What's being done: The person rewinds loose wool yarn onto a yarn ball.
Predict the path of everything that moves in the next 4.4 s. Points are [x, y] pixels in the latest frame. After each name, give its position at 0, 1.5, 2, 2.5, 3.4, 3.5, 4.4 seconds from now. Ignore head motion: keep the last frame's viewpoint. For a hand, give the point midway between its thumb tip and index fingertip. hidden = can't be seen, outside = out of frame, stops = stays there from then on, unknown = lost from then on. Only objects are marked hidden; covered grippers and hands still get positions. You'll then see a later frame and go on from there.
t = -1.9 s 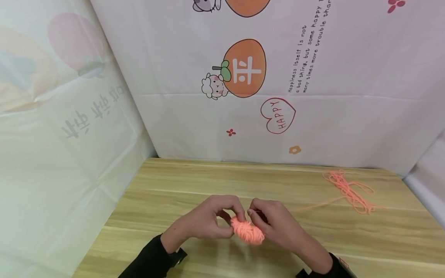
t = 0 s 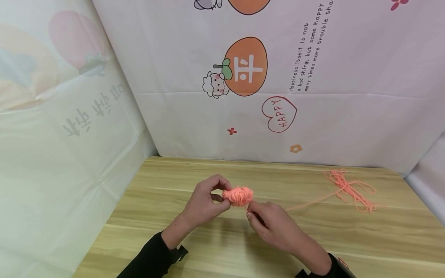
coral yarn ball: [239, 196] [243, 221] [247, 229] [248, 230] [246, 211] [244, 208] [240, 198]
left hand: [234, 196] [243, 218] [242, 224] [242, 224] [239, 209] [238, 207] [236, 199]

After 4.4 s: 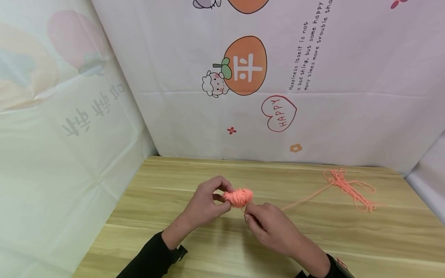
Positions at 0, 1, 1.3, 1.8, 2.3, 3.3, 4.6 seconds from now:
coral yarn ball: [239, 198] [241, 222] [244, 225] [246, 228] [247, 231] [242, 202] [239, 202]
left hand: [235, 198] [241, 218] [241, 221] [241, 223] [241, 224] [236, 201] [237, 202]

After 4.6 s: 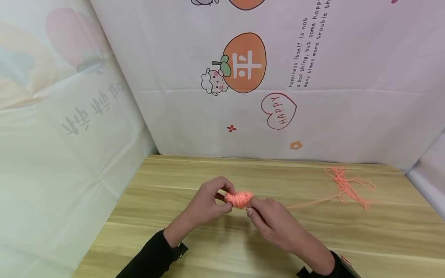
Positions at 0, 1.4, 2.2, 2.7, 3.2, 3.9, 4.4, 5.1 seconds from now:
coral yarn ball: [239, 200] [248, 231] [245, 217] [243, 199] [240, 193] [243, 204] [241, 214] [247, 225]
loose coral yarn: [348, 187] [345, 188] [341, 188] [338, 189] [336, 189] [334, 190] stops
left hand: [237, 200] [242, 223] [241, 213] [238, 197] [236, 194] [241, 204] [242, 212] [241, 219]

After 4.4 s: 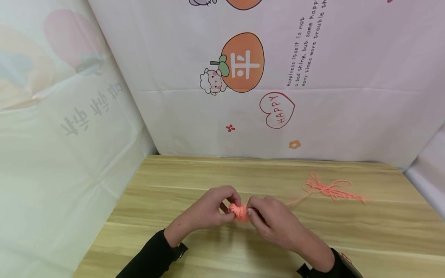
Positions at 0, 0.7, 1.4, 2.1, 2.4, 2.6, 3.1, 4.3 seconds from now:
coral yarn ball: [241, 213] [246, 224] [247, 227] [244, 205] [243, 198] [241, 194] [241, 194] [244, 215]
left hand: [241, 211] [240, 218] [241, 220] [239, 204] [237, 197] [236, 194] [236, 195] [242, 212]

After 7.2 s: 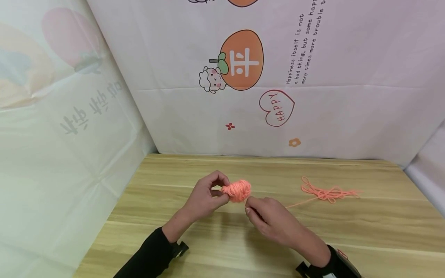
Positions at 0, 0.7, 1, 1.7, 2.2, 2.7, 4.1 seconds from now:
coral yarn ball: [238, 191] [239, 200] [239, 207] [246, 223] [247, 225] [245, 217] [239, 196]
loose coral yarn: [327, 193] [324, 197] [325, 199] [321, 200] [317, 201] [314, 201] [311, 203]
left hand: [232, 192] [237, 200] [240, 206] [243, 216] [243, 217] [240, 211] [241, 194]

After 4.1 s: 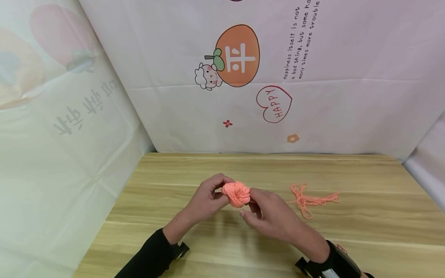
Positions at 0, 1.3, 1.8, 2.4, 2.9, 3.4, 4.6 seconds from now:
coral yarn ball: [236, 194] [238, 199] [240, 200] [237, 191] [234, 184] [235, 183] [244, 214]
loose coral yarn: [309, 200] [309, 200] [309, 200] [298, 207] [294, 212] [295, 213] [299, 210]
left hand: [238, 192] [243, 201] [244, 201] [241, 194] [238, 186] [237, 183] [245, 211]
right hand: [249, 209] [256, 206] [258, 198] [251, 206] [247, 209] [248, 208] [255, 200]

